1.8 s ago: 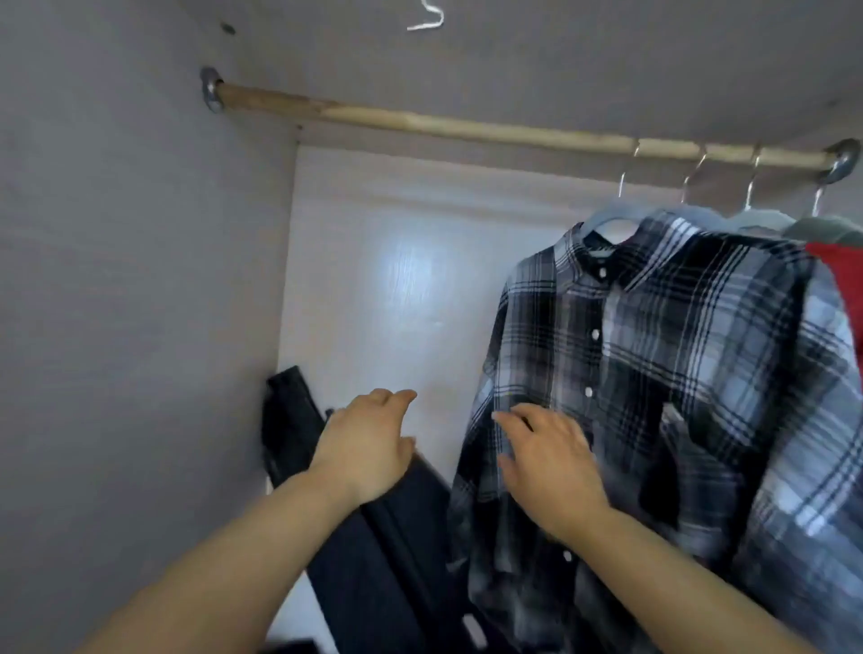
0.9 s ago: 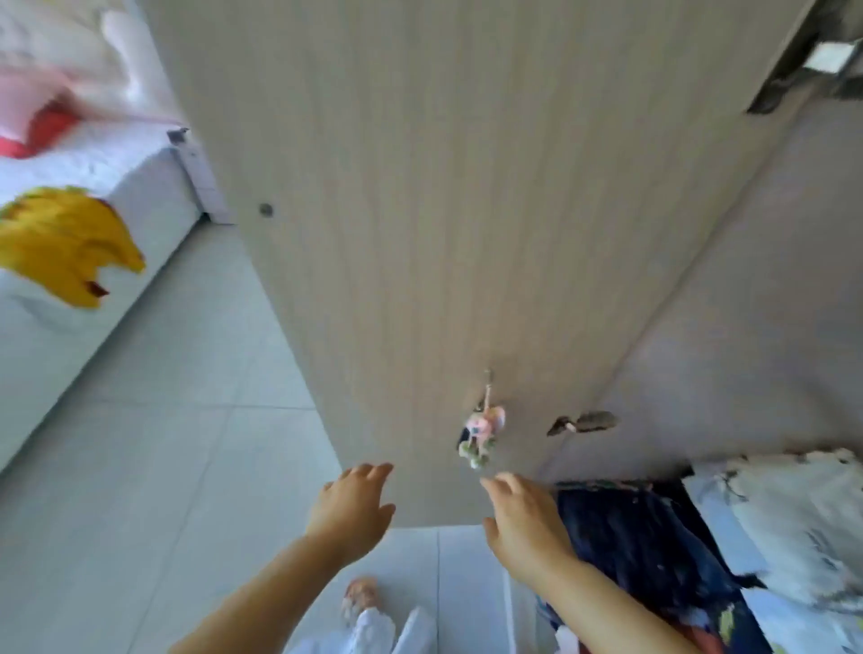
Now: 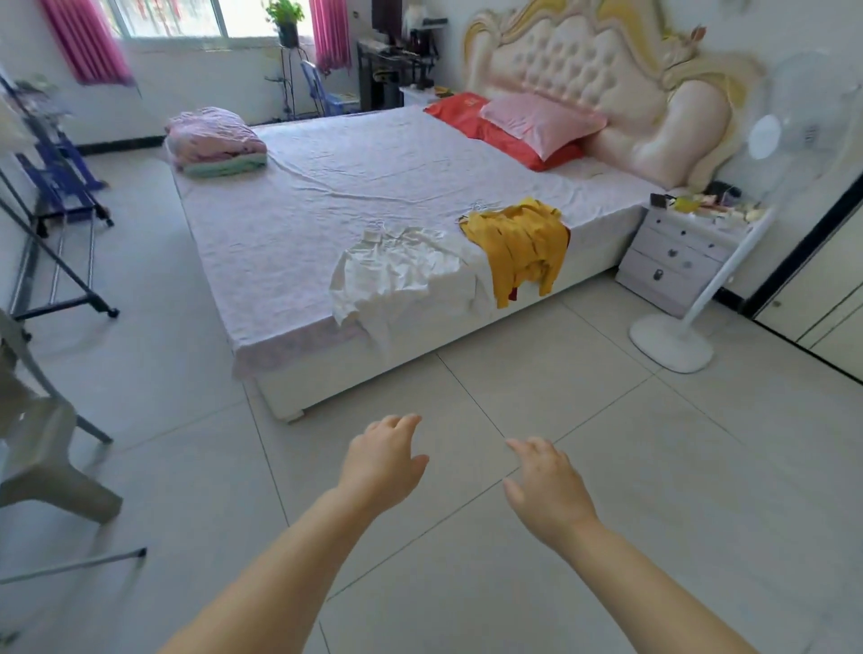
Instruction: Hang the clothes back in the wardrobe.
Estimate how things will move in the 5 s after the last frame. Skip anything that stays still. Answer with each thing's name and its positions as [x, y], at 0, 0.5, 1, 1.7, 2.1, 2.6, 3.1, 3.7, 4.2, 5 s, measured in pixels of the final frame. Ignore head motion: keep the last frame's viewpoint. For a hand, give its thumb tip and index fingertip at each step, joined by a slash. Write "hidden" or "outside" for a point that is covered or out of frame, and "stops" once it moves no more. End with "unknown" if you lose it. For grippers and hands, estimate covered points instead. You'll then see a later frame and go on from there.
plain white shirt on hanger: [402, 279] [402, 279] [402, 279] [402, 279] [402, 269] [398, 259] [409, 189] [509, 174] [611, 342] outside
left hand: [428, 444]/[418, 402] [415, 279]/[405, 261] [383, 209]/[375, 199] [367, 195]/[358, 193] [366, 221]/[359, 218] [362, 211]/[355, 205] [394, 155]/[392, 152] [510, 95]/[523, 93] [652, 166]/[691, 184] unknown
right hand: [502, 469]/[505, 428] [462, 285]/[460, 267] [417, 218]/[416, 209] [393, 196]/[391, 195] [384, 223]/[386, 225] [391, 218]/[391, 210] [413, 145]/[417, 142] [534, 106]/[545, 99] [657, 185]/[696, 172] unknown

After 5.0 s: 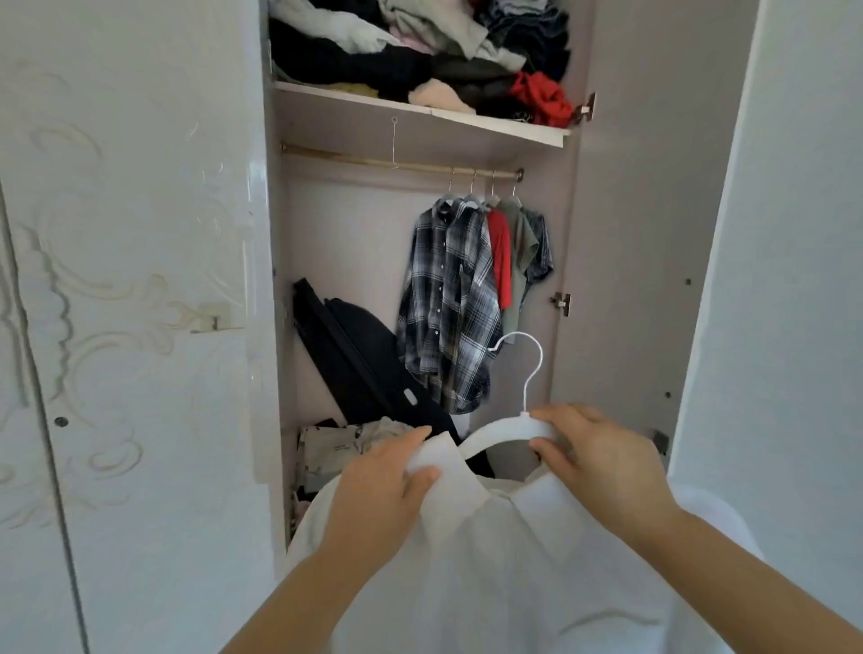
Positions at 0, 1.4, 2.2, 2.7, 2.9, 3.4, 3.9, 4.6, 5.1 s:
plain white shirt on hanger: [499, 580] [435, 291] [428, 241] [430, 254] [440, 270] [440, 270] hidden hidden hidden
left hand: [441, 463]/[435, 408] [405, 245]/[402, 229] [396, 208]/[395, 190] [394, 226]/[391, 209] [384, 247]/[380, 231] [348, 381]/[338, 371] [348, 529]/[320, 534] outside unknown
right hand: [536, 442]/[530, 416] [436, 228]/[437, 220] [439, 185]/[436, 182] [428, 210]/[426, 197] [412, 253]/[412, 238] [373, 395]/[367, 379] [369, 506]/[345, 504] outside unknown

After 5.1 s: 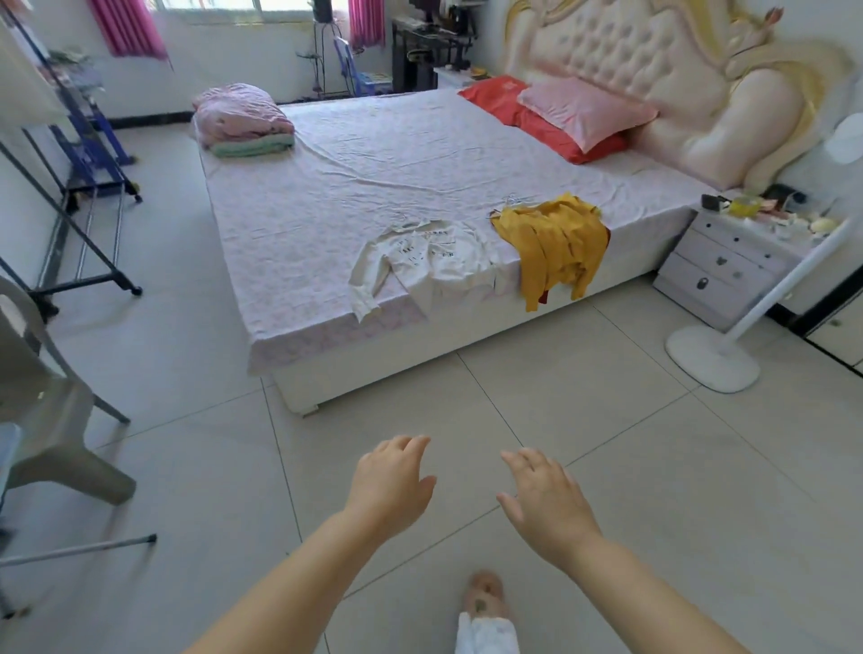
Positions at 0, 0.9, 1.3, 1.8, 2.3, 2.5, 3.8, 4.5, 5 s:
white shirt with black lettering on hanger: [431, 263] [431, 263] [431, 263] [431, 263] [424, 274] [424, 276] [524, 166] [692, 426] outside
left hand: [435, 464]/[429, 422] [395, 220]/[390, 212] [390, 189]/[385, 184] [390, 191]/[382, 189] [389, 224]/[382, 222] [388, 225]/[381, 223] [518, 82]/[529, 82] [783, 215]/[821, 207] outside
right hand: [495, 479]/[500, 437] [429, 226]/[429, 216] [424, 193]/[425, 188] [416, 197]/[415, 197] [412, 220]/[409, 220] [412, 222]/[410, 221] [559, 89]/[570, 78] [823, 249]/outside unknown

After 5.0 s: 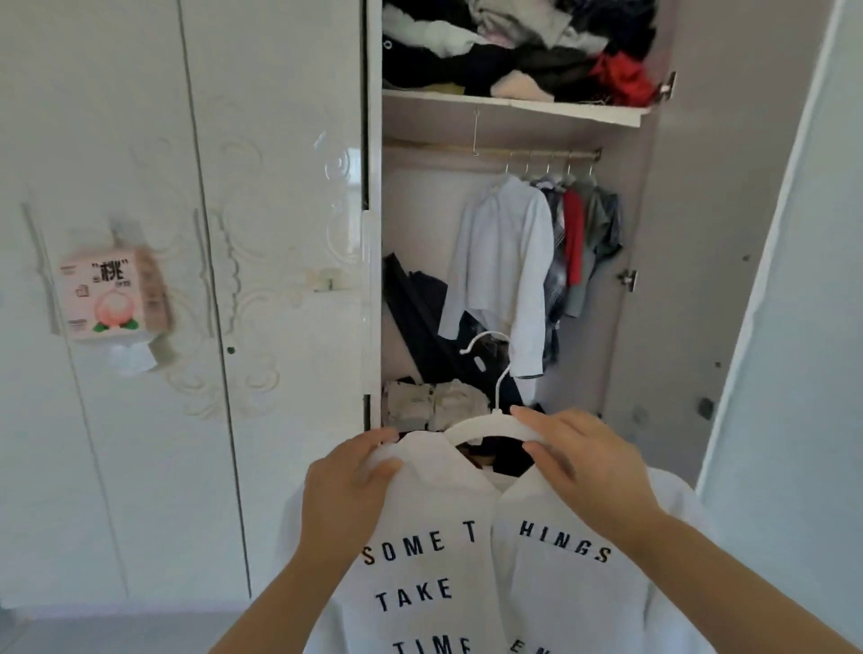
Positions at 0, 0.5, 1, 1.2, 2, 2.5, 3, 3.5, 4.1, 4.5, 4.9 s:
white shirt with black lettering on hanger: [485, 560] [552, 437] [512, 352] [503, 322] [485, 227] [479, 225] [492, 251] [492, 251] hidden hidden hidden
left hand: [389, 451]/[398, 425] [500, 344]/[501, 329] [472, 288]/[475, 279] [466, 265]/[465, 252] [455, 198]/[451, 181] [452, 201]/[450, 186] [449, 222]/[444, 207] [438, 315]/[429, 303] [434, 465]/[413, 462] [454, 596]/[425, 618] outside
right hand: [532, 440]/[514, 408] [595, 335]/[580, 319] [532, 291]/[522, 270] [516, 262]/[506, 246] [504, 176]/[496, 171] [495, 180]/[488, 176] [478, 210]/[474, 194] [456, 315]/[452, 299] [439, 446]/[423, 442] [449, 562]/[424, 578] outside

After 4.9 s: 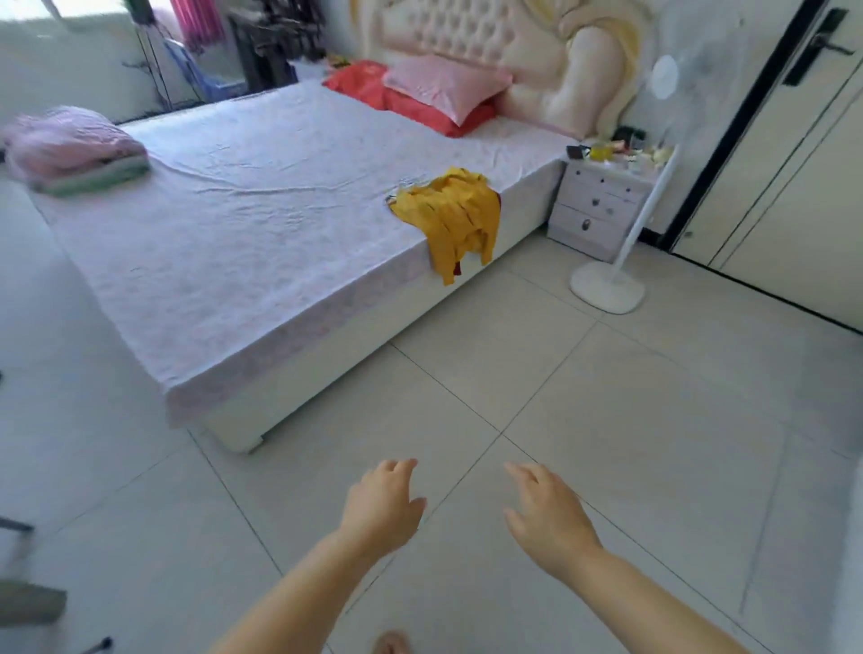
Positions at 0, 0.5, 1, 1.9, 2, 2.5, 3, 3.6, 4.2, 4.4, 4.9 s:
left hand: [425, 488]/[415, 448] [407, 294]/[400, 277] [429, 188]/[420, 179] [402, 137]/[393, 137] [402, 144]/[392, 145] [401, 176]/[392, 177] [404, 153]/[395, 151] [409, 147]/[404, 145] [409, 159]/[410, 161] [409, 161]/[410, 164] [411, 153]/[412, 152]
right hand: [504, 496]/[504, 454] [467, 306]/[471, 284] [469, 188]/[469, 177] [431, 137]/[428, 136] [427, 145]/[424, 145] [411, 180]/[408, 182] [416, 154]/[411, 154] [420, 157]/[415, 151] [417, 145]/[416, 144] stops

